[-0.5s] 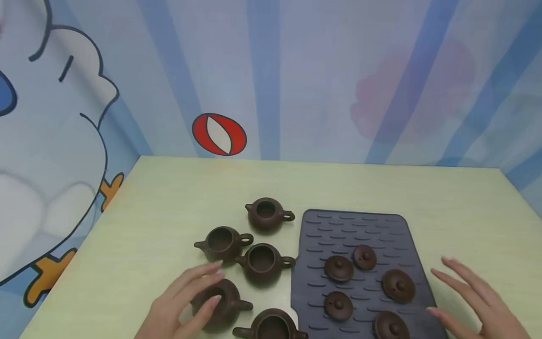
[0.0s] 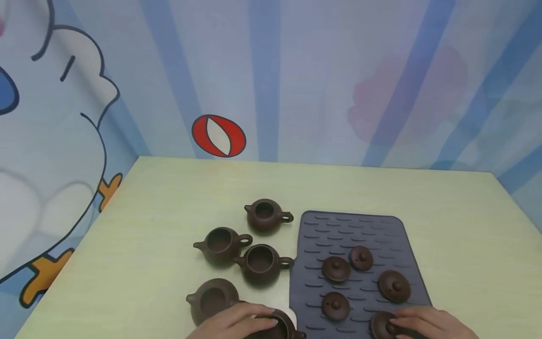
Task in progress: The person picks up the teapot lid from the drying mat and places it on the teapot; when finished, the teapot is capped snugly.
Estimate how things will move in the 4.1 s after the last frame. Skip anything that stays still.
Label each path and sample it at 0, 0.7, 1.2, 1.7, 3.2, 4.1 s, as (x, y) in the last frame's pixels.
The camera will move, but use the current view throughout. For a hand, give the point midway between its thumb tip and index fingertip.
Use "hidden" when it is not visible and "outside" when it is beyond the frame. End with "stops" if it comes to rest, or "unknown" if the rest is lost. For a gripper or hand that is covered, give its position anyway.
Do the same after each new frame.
brown clay teapot lid: (386, 328) (384, 328) (369, 327) (341, 329) (272, 333) (273, 331)
left hand: (271, 321) (275, 320) (273, 319) (273, 320) (271, 327) (245, 303)
right hand: (381, 318) (375, 319) (362, 318) (337, 323) (270, 325) (300, 310)

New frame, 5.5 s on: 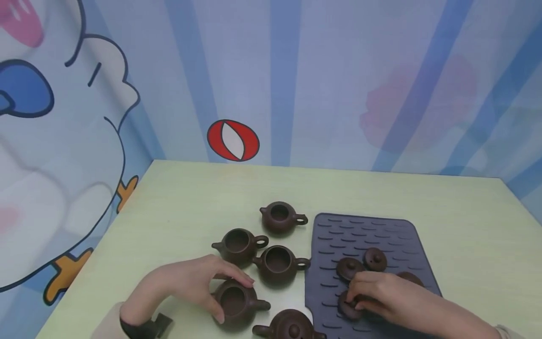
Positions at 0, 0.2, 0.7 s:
brown clay teapot lid: (351, 304) (342, 290) (294, 270)
right hand: (344, 296) (337, 284) (295, 262)

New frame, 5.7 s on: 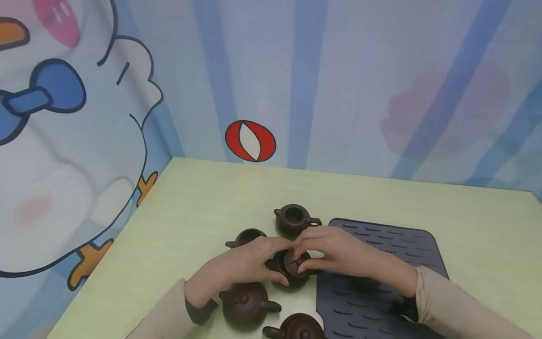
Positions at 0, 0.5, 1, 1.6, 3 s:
left hand: (292, 257) (290, 260) (290, 254) (259, 236) (254, 238)
right hand: (295, 258) (286, 259) (306, 260) (342, 262) (358, 268)

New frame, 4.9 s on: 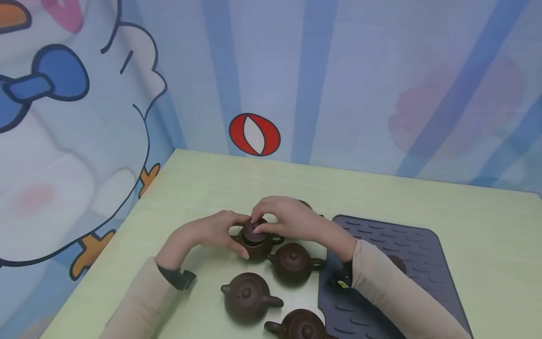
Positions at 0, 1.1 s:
left hand: (257, 236) (268, 228)
right hand: (255, 224) (283, 223)

